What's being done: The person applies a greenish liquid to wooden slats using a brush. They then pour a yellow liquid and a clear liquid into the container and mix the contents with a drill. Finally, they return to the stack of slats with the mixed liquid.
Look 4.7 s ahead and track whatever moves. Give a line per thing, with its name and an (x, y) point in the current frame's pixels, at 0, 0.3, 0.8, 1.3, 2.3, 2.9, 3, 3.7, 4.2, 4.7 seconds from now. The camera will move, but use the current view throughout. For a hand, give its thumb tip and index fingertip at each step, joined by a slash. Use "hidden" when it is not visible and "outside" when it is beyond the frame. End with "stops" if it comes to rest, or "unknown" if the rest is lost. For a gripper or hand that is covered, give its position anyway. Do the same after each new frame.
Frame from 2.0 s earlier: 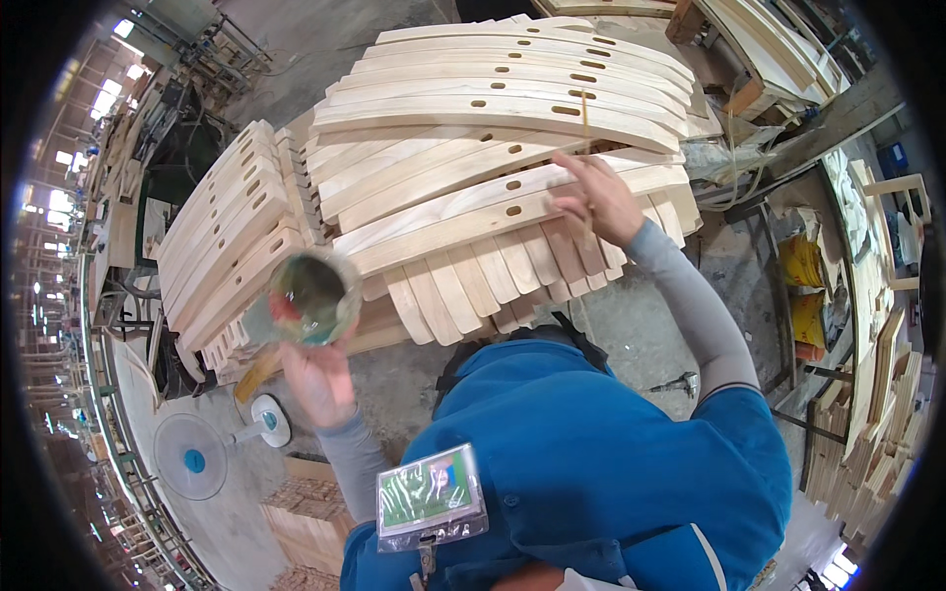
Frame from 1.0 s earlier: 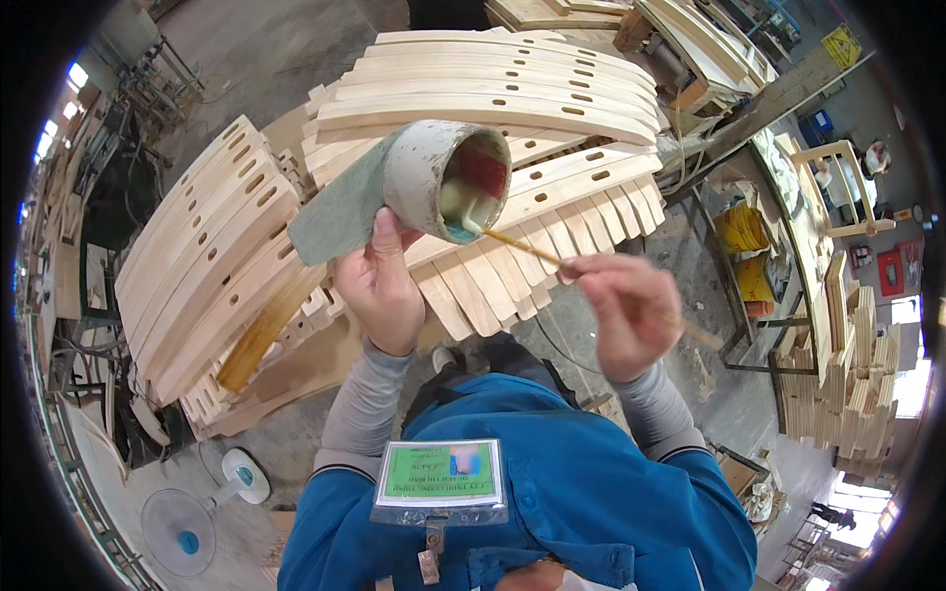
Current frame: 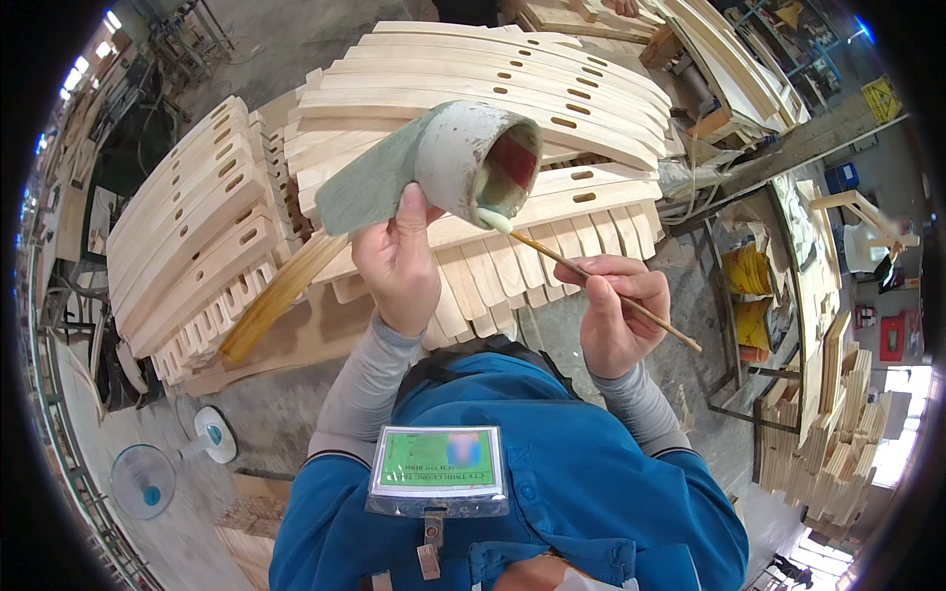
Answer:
white cup with green flat handle: (471, 163) (430, 167) (426, 167) (426, 165) (420, 166) (447, 174) (444, 169) (470, 145) (449, 162) (454, 163)
thin wooden brush stick: (594, 281) (572, 187) (540, 181) (570, 161) (578, 156) (592, 226) (572, 246) (585, 273) (628, 147) (619, 143)
flat wooden stick with yellow end: (284, 293) (303, 260) (315, 250) (317, 249) (307, 250) (283, 285) (286, 292) (304, 278) (321, 232) (327, 232)
left hand: (416, 194)/(431, 179) (390, 186)/(400, 175) (390, 184)/(406, 183) (393, 182)/(406, 180) (385, 185)/(394, 175) (389, 202)/(402, 184) (385, 204)/(396, 184) (411, 180)/(426, 161) (406, 179)/(413, 171) (412, 179)/(416, 168)
right hand: (593, 280)/(611, 280) (589, 171)/(591, 178) (523, 182)/(536, 187) (548, 153)/(561, 163) (564, 149)/(571, 154) (554, 218)/(569, 213) (542, 239)/(558, 234) (576, 272)/(598, 271) (617, 141)/(621, 147) (603, 142)/(616, 149)

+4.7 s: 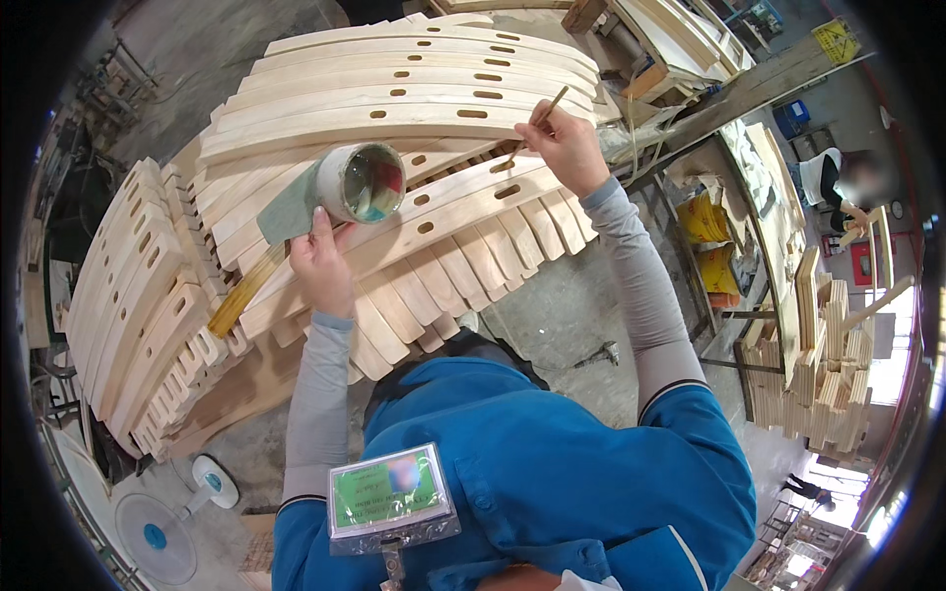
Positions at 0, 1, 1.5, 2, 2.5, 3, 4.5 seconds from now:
white cup with green flat handle: (359, 183) (345, 187) (338, 191) (303, 178) (339, 178) (339, 178) (342, 187)
thin wooden brush stick: (537, 124) (545, 232) (562, 231) (466, 324) (507, 282) (578, 155) (569, 146)
flat wooden stick with yellow end: (247, 288) (214, 368) (197, 375) (204, 399) (185, 390) (230, 311) (237, 298)
left hand: (317, 212)/(322, 197) (286, 249)/(289, 219) (270, 250)/(272, 222) (249, 261)/(246, 225) (264, 262)/(245, 219) (294, 218)/(304, 205) (305, 218)/(307, 203)
right hand: (518, 126)/(534, 130) (500, 234)/(517, 224) (519, 233)/(534, 215) (467, 338)/(481, 340) (511, 295)/(540, 287) (600, 138)/(599, 144) (557, 147)/(569, 144)

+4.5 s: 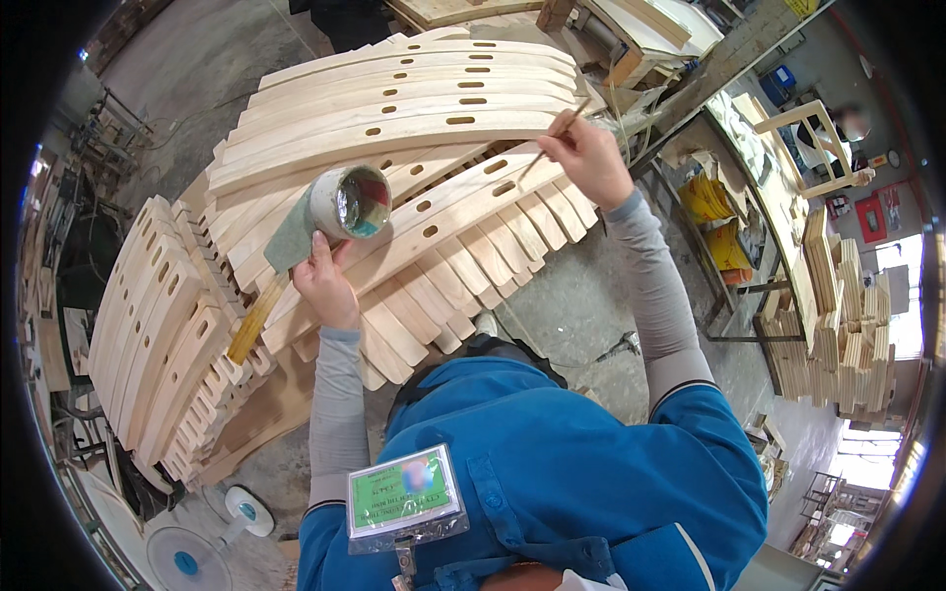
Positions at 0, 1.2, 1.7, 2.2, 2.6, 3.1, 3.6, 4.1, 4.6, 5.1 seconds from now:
white cup with green flat handle: (347, 204) (335, 191) (317, 178) (249, 183) (245, 178) (252, 166) (317, 213) (321, 215) (317, 217) (144, 380)
thin wooden brush stick: (554, 139) (556, 87) (511, 188) (433, 276) (460, 292) (453, 262) (546, 84) (542, 86) (562, 79) (380, 187)
flat wooden stick with yellow end: (257, 316) (235, 318) (202, 375) (199, 405) (205, 413) (217, 386) (253, 334) (252, 334) (249, 337) (201, 493)
pair of curved wooden slats: (426, 222) (426, 222) (426, 222) (426, 222) (426, 222) (426, 222) (426, 222) (426, 222) (426, 222) (395, 241)
left hand: (316, 236)/(316, 223) (298, 230)/(296, 213) (259, 244)/(261, 218) (215, 275)/(234, 280) (214, 281)/(237, 283) (230, 286)/(238, 281) (292, 251)/(303, 241) (293, 251)/(305, 242) (289, 255)/(299, 248) (170, 421)/(158, 397)
right hand: (543, 142)/(554, 138) (565, 83)/(565, 78) (469, 174)/(492, 163) (437, 292)/(457, 279) (481, 297)/(509, 282) (494, 268)/(509, 254) (554, 67)/(550, 75) (541, 78)/(548, 76) (584, 94)/(580, 79) (427, 252)/(383, 218)

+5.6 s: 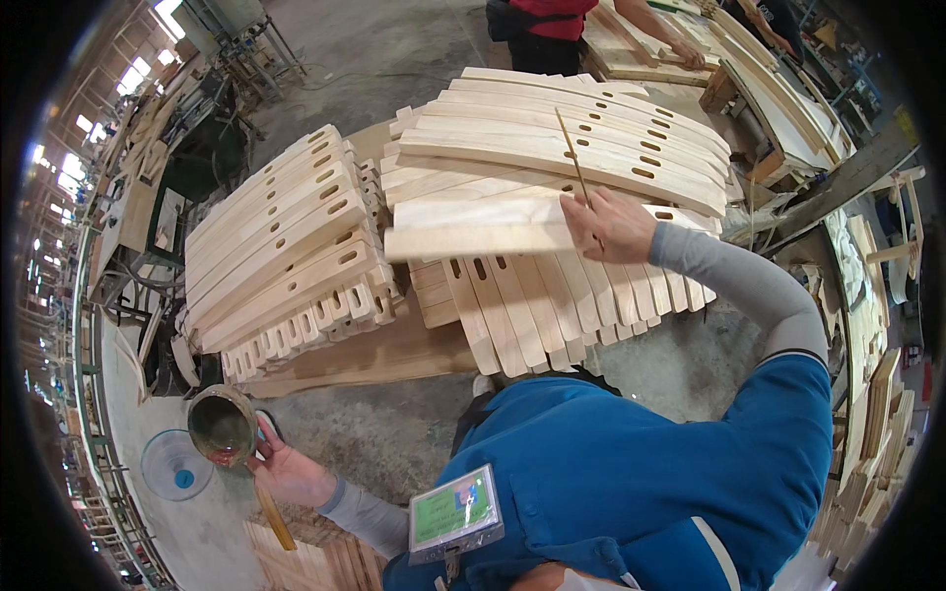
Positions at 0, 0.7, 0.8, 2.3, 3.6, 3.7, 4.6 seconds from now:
white cup with green flat handle: (223, 426) (209, 319) (221, 293) (802, 411) (831, 495) (827, 501) (821, 556)
thin wooden brush stick: (576, 170) (575, 200) (604, 213) (813, 436) outside outside outside
flat wooden stick with yellow end: (272, 511) (217, 410) (220, 388) (827, 367) (792, 584) (790, 588) outside
pair of curved wooden slats: (540, 226) (529, 181) (547, 185) hidden hidden hidden hidden
left hand: (246, 460)/(238, 438) (223, 355)/(214, 331) (231, 332)/(224, 306) (814, 385)/(809, 395) (842, 478)/(835, 484) (839, 483)/(833, 488) (828, 543)/(826, 545)
right hand: (589, 245)/(567, 199) (545, 197)/(552, 171) (560, 214)/(571, 191) (808, 427)/(805, 417) (780, 585)/(779, 584) (779, 590)/(777, 589) outside

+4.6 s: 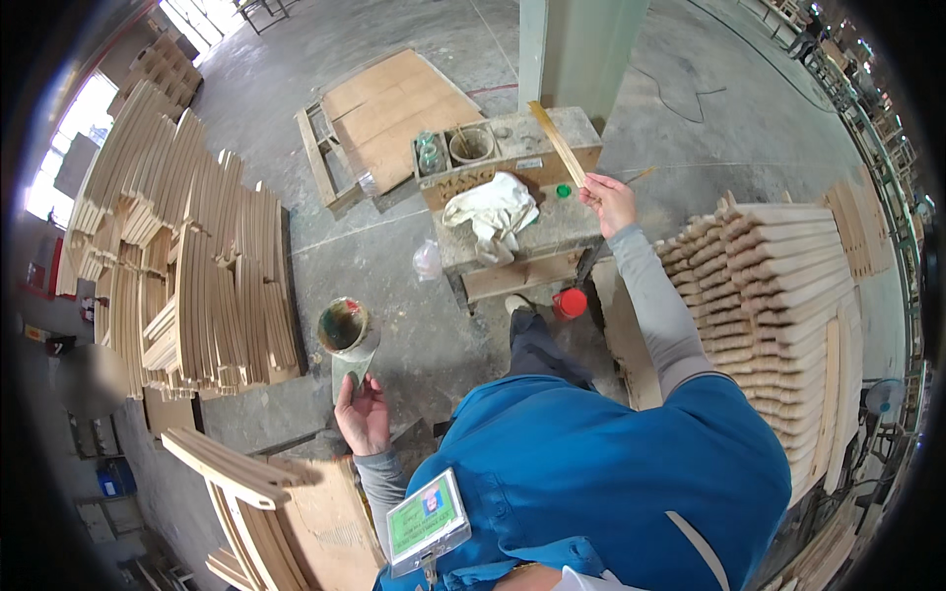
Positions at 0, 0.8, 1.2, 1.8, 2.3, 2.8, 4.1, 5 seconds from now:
white cup with green flat handle: (347, 329) (343, 273) (332, 302) (349, 356) (319, 339) (282, 325) (252, 340) (255, 308)
thin wooden brush stick: (633, 179) (545, 120) (520, 129) hidden hidden hidden hidden hidden
flat wooden stick with yellow end: (560, 146) (566, 122) stops
clear plastic bottle of yellow liquid: (430, 160) (430, 160) (430, 160) (431, 165) outside (203, 103) (139, 246) (211, 153)
left hand: (343, 380)/(350, 374) (354, 316)/(359, 311) (350, 339)/(350, 334) (382, 389)/(378, 386) (345, 380)/(344, 376) (290, 375)/(288, 364) (258, 389)/(260, 374) (252, 357)/(253, 344)
right hand: (587, 178)/(584, 174) (543, 149)/(539, 148) (520, 145)/(520, 138) (425, 181)/(434, 158) outside (231, 53)/(190, 62) (173, 196)/(109, 223) (192, 139)/(206, 166)

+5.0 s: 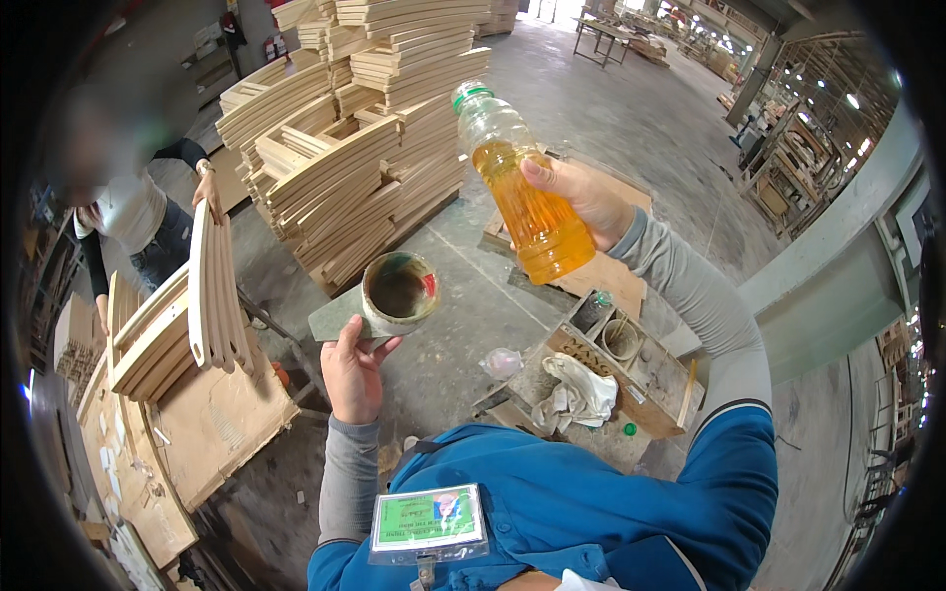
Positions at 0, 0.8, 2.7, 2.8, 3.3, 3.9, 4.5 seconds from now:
white cup with green flat handle: (398, 294) (402, 290) (437, 280) (437, 281) (464, 276) (474, 277) (485, 278)
clear plastic bottle of yellow liquid: (522, 185) (539, 186) (537, 95) (536, 96) (544, 102) (562, 137) (585, 125)
left hand: (354, 318)/(364, 310) (355, 316)/(367, 306) (391, 292)/(413, 292) (392, 293)/(412, 292) (420, 281)/(434, 275) (431, 283)/(446, 281) (441, 282)/(456, 281)
right hand: (529, 161)/(501, 175) (523, 190)/(521, 158) (518, 117)/(488, 116) (517, 118)/(488, 118) (532, 117)/(493, 121) (551, 151)/(511, 156) (570, 149)/(531, 155)

